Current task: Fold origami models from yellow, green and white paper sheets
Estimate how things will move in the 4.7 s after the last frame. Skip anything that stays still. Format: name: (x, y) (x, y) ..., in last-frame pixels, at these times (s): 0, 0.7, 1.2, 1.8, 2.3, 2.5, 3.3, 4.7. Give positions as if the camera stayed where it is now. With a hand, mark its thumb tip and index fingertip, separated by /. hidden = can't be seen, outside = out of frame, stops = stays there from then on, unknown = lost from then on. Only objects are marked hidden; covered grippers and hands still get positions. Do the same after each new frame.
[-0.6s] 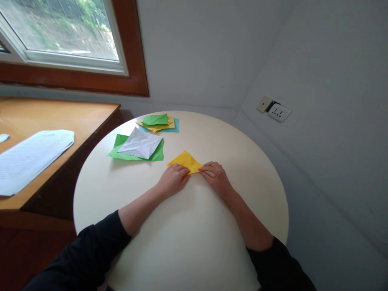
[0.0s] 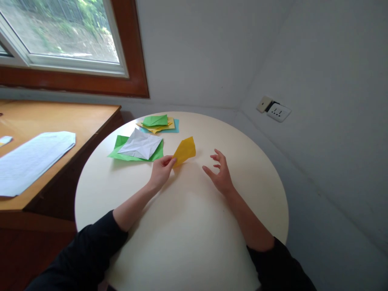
yellow origami paper: (185, 151) (191, 168) (194, 173) (192, 173) (191, 170) (192, 168) stops
left hand: (177, 159)/(179, 160) (181, 166)/(180, 155) (183, 174)/(186, 172) (181, 176)/(187, 174) (183, 177)/(187, 174) (183, 177)/(187, 174) (182, 179)/(191, 172) (178, 176)/(187, 175)
right hand: (203, 167)/(214, 150) (201, 170)/(207, 154) (204, 171)/(208, 154) (195, 187)/(192, 177) (197, 186)/(192, 178) (198, 181)/(196, 180) (198, 173)/(200, 175) (200, 172)/(193, 168)

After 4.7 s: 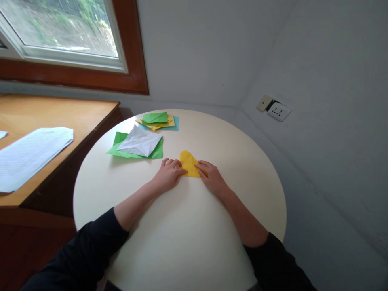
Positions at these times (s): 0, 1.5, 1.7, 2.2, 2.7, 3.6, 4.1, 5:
left hand: (178, 174)/(187, 173) (187, 178)/(185, 175) (189, 184)/(188, 173) (187, 182)/(187, 172) (192, 188)/(189, 175) (181, 176)/(187, 170) (181, 173)/(185, 169) (180, 170)/(181, 169)
right hand: (199, 170)/(193, 166) (200, 172)/(193, 172) (200, 172)/(193, 171) (199, 176)/(193, 170) (195, 175)/(193, 171) (203, 168)/(198, 164) (206, 167)/(202, 163) (204, 168)/(204, 169)

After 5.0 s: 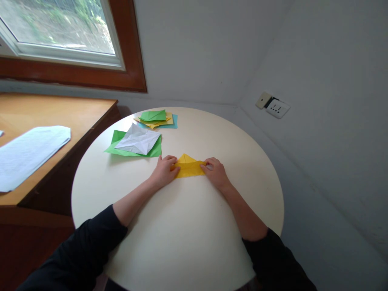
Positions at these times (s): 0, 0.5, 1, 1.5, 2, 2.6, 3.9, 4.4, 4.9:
left hand: (179, 168)/(180, 167) (177, 167)/(180, 166) (177, 168)/(180, 166) (178, 167)/(180, 166) (178, 166)/(181, 167) (177, 164)/(178, 165) (175, 160)/(179, 161) (175, 158)/(177, 159) (175, 157)/(177, 158)
right hand: (202, 165)/(202, 167) (202, 165)/(203, 167) (202, 166)/(203, 168) (203, 165)/(202, 165) (204, 162)/(203, 163) (205, 162)/(204, 162) (207, 160)/(206, 160) (202, 162)/(203, 158) (205, 163)/(203, 158)

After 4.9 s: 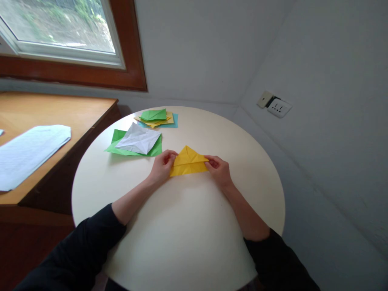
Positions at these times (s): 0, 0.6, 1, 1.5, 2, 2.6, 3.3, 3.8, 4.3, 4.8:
left hand: (175, 156)/(177, 158) (177, 158)/(179, 158) (178, 158)/(180, 159) (179, 159)/(180, 159) (179, 157)/(178, 156) (179, 157)/(173, 160) (183, 163)/(182, 155) (178, 158)/(178, 150) (174, 156)/(178, 154) (172, 158)/(177, 155)

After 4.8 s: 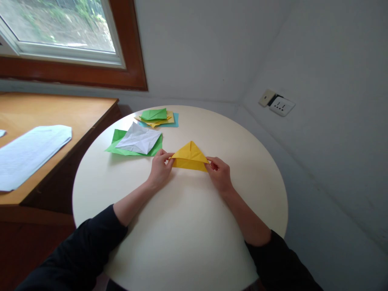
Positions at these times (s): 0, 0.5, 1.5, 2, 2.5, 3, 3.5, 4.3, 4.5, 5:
left hand: (172, 158)/(178, 155) (173, 159)/(176, 159) (174, 162)/(173, 164) (174, 163)/(174, 165) (173, 161)/(176, 160) (175, 160)/(178, 160) (182, 165)/(182, 166) (181, 162)/(181, 165) stops

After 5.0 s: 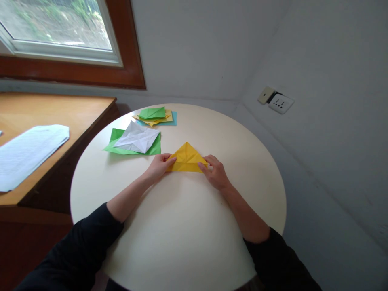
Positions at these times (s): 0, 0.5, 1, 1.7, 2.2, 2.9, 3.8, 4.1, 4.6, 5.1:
left hand: (178, 159)/(177, 163) (178, 158)/(179, 162) (176, 161)/(184, 160) (176, 164)/(180, 161) (176, 163)/(179, 161) (178, 164)/(181, 164) (178, 165)/(181, 163) (178, 165)/(181, 163) (177, 167)/(182, 167) (180, 171)/(183, 168)
right hand: (199, 163)/(199, 164) (201, 163)/(199, 164) (206, 162)/(199, 160) (201, 166)/(198, 166) (201, 167)/(202, 172) (201, 165)/(201, 172) (201, 165)/(201, 161) (202, 165)/(201, 159) (202, 167)/(200, 167) (198, 175)/(198, 168)

